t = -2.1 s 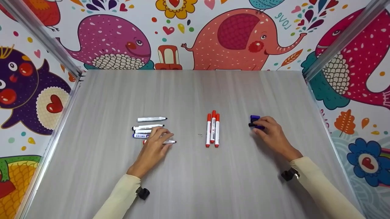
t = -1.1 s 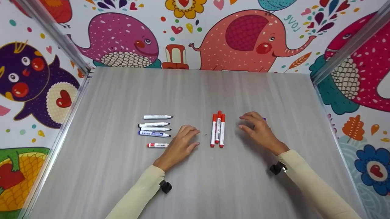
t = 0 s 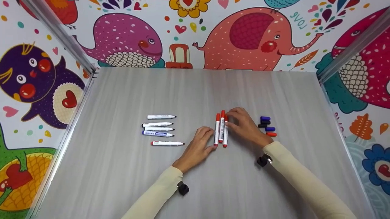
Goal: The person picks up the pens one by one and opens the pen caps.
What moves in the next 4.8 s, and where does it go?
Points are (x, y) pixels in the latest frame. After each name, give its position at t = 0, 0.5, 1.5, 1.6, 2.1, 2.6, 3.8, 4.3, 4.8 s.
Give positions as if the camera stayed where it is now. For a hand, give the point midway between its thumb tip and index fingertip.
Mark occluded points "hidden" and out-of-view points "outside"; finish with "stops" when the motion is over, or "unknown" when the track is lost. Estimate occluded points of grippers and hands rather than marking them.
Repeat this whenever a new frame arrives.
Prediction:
red marker cap: (218, 117) (218, 117) (218, 117) (218, 117) (219, 114) (219, 114) (225, 123) (228, 132) (228, 135)
right hand: (225, 122) (219, 121) (215, 121) (215, 121) (217, 118) (216, 117) (220, 125) (223, 135) (222, 140)

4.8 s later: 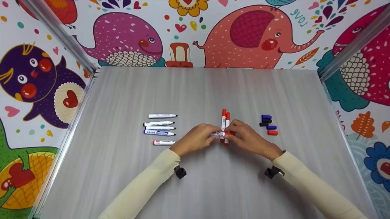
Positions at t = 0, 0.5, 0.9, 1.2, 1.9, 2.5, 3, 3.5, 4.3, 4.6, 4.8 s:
white marker with red end: (216, 134) (218, 135) (217, 136) (219, 135) (205, 127) (194, 127) (180, 119) (172, 113) (170, 111) (170, 111) (166, 111)
red marker cap: (229, 134) (228, 135) (229, 134) (231, 135) (251, 121) (259, 121) (265, 116) (267, 113) stops
left hand: (220, 138) (221, 139) (223, 138) (224, 137) (208, 132) (197, 131) (182, 123) (172, 116) (168, 114) stops
right hand: (223, 139) (224, 139) (226, 140) (227, 139) (248, 125) (256, 126) (264, 120) (266, 117) (265, 115) stops

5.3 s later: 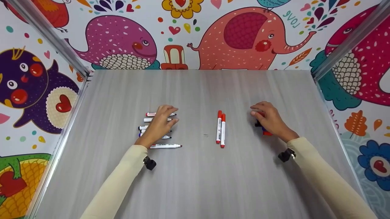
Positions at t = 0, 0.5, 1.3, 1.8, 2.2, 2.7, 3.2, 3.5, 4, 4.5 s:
white marker with red end: (219, 130) (219, 130) (219, 130) (219, 130) (218, 131) (217, 131) (217, 131) (217, 132) (215, 137) (211, 133)
red marker cap: (219, 114) (219, 114) (219, 114) (219, 114) (219, 115) (219, 115) (219, 113) (219, 114) (221, 119) (223, 124)
left hand: (178, 117) (190, 123) (206, 134) (213, 140) (217, 141) (218, 140) (216, 139) (216, 139) (216, 141) (213, 138)
right hand: (251, 114) (238, 116) (224, 118) (218, 118) (217, 118) (216, 119) (216, 117) (217, 117) (218, 121) (219, 125)

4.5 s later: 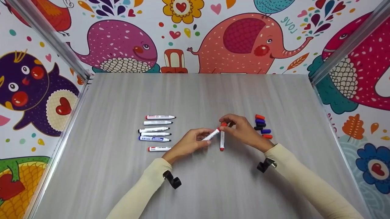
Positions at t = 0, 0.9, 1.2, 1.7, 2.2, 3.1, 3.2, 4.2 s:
white marker with red end: (210, 136) (211, 137) (213, 137) (214, 138) (215, 138) (214, 140) (214, 140) (184, 125)
red marker cap: (222, 127) (225, 136) (226, 137) (225, 138) (224, 139) hidden hidden (249, 118)
left hand: (212, 141) (214, 140) (216, 142) (215, 143) (216, 142) (214, 145) (215, 144) (185, 129)
right hand: (219, 128) (221, 139) (219, 143) (219, 143) (219, 144) (219, 147) (219, 147) (246, 123)

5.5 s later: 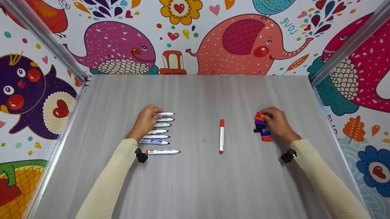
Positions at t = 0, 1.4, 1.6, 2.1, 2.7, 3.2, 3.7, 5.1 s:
left hand: (162, 117) (166, 117) (171, 119) (183, 126) (194, 133) (203, 139) (213, 145) (222, 149)
right hand: (260, 117) (256, 116) (252, 117) (245, 120) (237, 123) (232, 125) (227, 128) (221, 126)

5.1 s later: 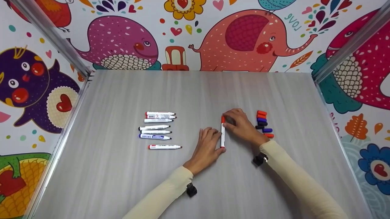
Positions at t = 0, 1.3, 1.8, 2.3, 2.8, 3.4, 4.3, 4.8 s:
white marker with red end: (222, 136) (216, 140) (215, 140) (213, 142) (213, 143) (214, 142) (211, 138) (194, 137)
red marker cap: (223, 120) (230, 128) (229, 136) (228, 142) (227, 144) (225, 143) (232, 138) (245, 135)
left hand: (224, 145) (220, 145) (216, 145) (215, 146) (217, 147) (218, 147) (214, 140) (198, 140)
right hand: (222, 123) (222, 130) (221, 140) (222, 147) (219, 149) (220, 147) (228, 143) (239, 140)

